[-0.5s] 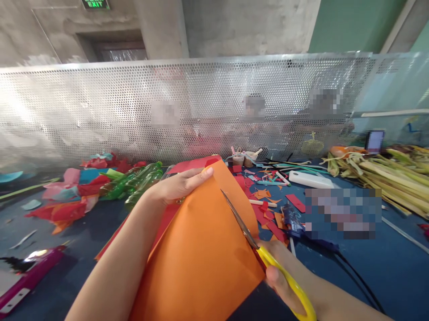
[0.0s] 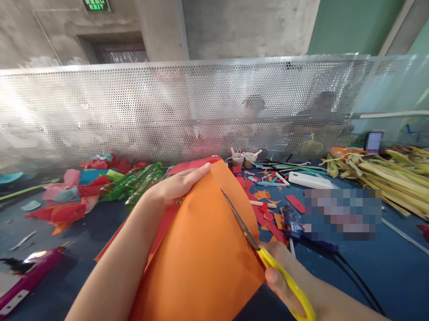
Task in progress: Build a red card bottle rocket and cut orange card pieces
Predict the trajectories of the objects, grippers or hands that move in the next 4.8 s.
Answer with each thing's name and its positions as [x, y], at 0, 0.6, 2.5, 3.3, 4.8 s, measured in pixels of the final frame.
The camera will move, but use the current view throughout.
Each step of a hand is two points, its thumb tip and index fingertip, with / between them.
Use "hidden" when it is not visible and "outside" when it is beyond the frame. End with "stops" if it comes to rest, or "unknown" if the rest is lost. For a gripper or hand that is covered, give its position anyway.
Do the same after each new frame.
large orange card sheet: [199, 254] [200, 255] [206, 258] [204, 255] [208, 261]
left hand: [213, 164]/[223, 175] [222, 178]/[228, 187] [227, 182]/[231, 194] [225, 182]/[219, 184] [229, 195]/[226, 200]

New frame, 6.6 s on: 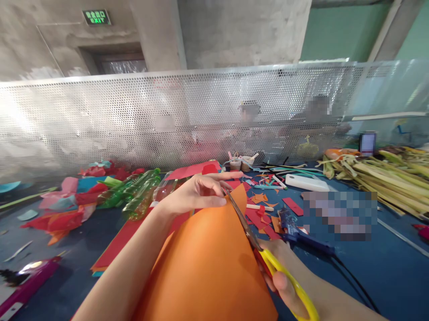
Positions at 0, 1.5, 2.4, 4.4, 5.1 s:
large orange card sheet: [204, 267] [199, 260] [168, 237] stops
yellow-handled scissors: hidden [268, 227] [259, 206] [250, 202] [250, 202]
orange card strip: hidden [221, 190] [151, 143] [245, 271] [262, 290]
left hand: [227, 204]/[223, 208] [210, 181]/[205, 188] [154, 147]/[146, 133] unknown

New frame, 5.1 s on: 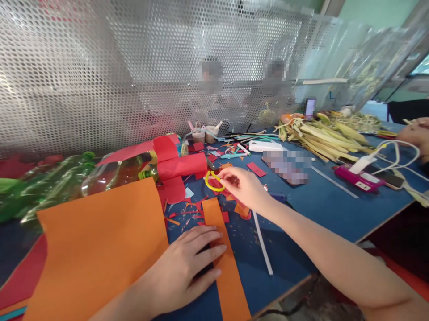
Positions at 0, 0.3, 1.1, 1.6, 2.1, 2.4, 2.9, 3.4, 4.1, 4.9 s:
white marker pen: hidden hidden hidden hidden [240, 158] [199, 208] [215, 216] [215, 218] [223, 191] [222, 202]
left hand: [214, 266]/[227, 252] [215, 270]/[227, 253] [212, 268]/[225, 250] [211, 268]/[225, 251] [206, 251]/[212, 225] [193, 222]/[197, 225] [202, 231]/[204, 237] [202, 234]/[205, 240] [202, 248]/[217, 237] [204, 248]/[217, 239]
right hand: [222, 182]/[218, 180] [243, 165]/[240, 169] [227, 174]/[225, 171] [230, 171]/[227, 168] [252, 144]/[248, 151] [203, 200]/[203, 201] [200, 226]/[210, 218] [202, 227]/[214, 219] [217, 189]/[219, 193] [209, 204]/[221, 204]

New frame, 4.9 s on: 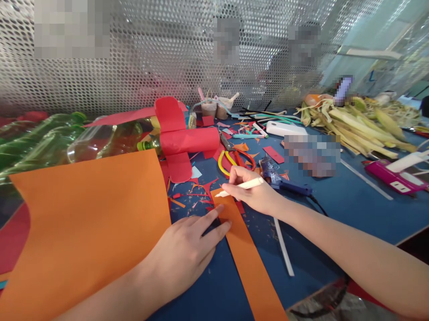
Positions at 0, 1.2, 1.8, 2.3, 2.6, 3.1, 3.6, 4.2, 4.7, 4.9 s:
white marker pen: [241, 187] [240, 189] [240, 190] [245, 185] [248, 183] [250, 184] [253, 179] [241, 189] [243, 187] [252, 179]
right hand: [222, 188]/[236, 188] [220, 192]/[234, 193] [220, 191]/[234, 191] [227, 184]/[241, 186] [231, 183]/[244, 184] [235, 185]/[246, 185] [234, 175]/[243, 177] [222, 189]/[235, 191] [226, 187]/[238, 189] [236, 178]/[249, 182]

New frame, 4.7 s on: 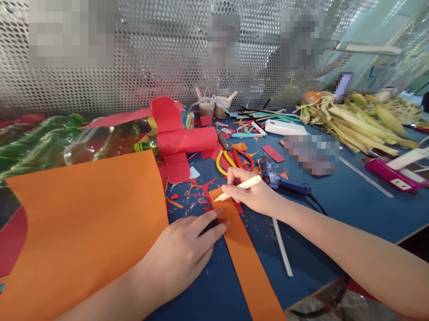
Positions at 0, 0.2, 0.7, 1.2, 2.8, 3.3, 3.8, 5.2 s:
orange card strip: [245, 254] [245, 254] [245, 254] [244, 252] [229, 214] [226, 253] [247, 269] [247, 269]
white marker pen: [240, 187] [250, 179] [248, 180] [254, 175] [267, 168] [254, 168] [238, 192] [236, 196]
left hand: [212, 238]/[226, 227] [212, 238]/[227, 227] [211, 238]/[227, 227] [209, 234]/[222, 223] [173, 192]/[196, 180] [228, 262]/[218, 204] [216, 236]/[224, 227] [220, 247]/[221, 236]
right hand: [223, 188]/[235, 190] [234, 178]/[246, 182] [235, 180]/[246, 182] [237, 171]/[248, 177] [246, 183]/[243, 169] [230, 177]/[235, 167] [219, 193]/[217, 190] [216, 200]/[231, 200]

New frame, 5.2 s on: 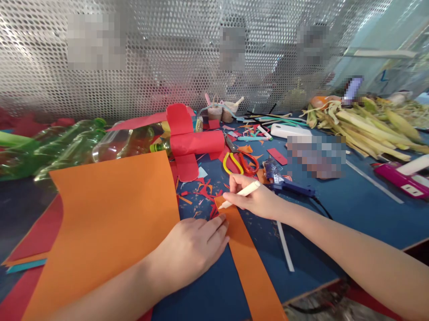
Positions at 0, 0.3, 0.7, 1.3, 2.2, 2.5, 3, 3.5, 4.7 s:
white marker pen: [241, 193] [241, 194] [242, 191] [247, 187] [250, 187] [255, 180] [246, 192] [241, 196] [249, 187]
right hand: [222, 197]/[237, 197] [222, 195]/[236, 196] [224, 193]/[237, 194] [231, 187]/[242, 189] [237, 190]/[248, 190] [239, 180]/[251, 182] [226, 195]/[239, 195] [223, 201]/[236, 199] [236, 189]/[247, 190]

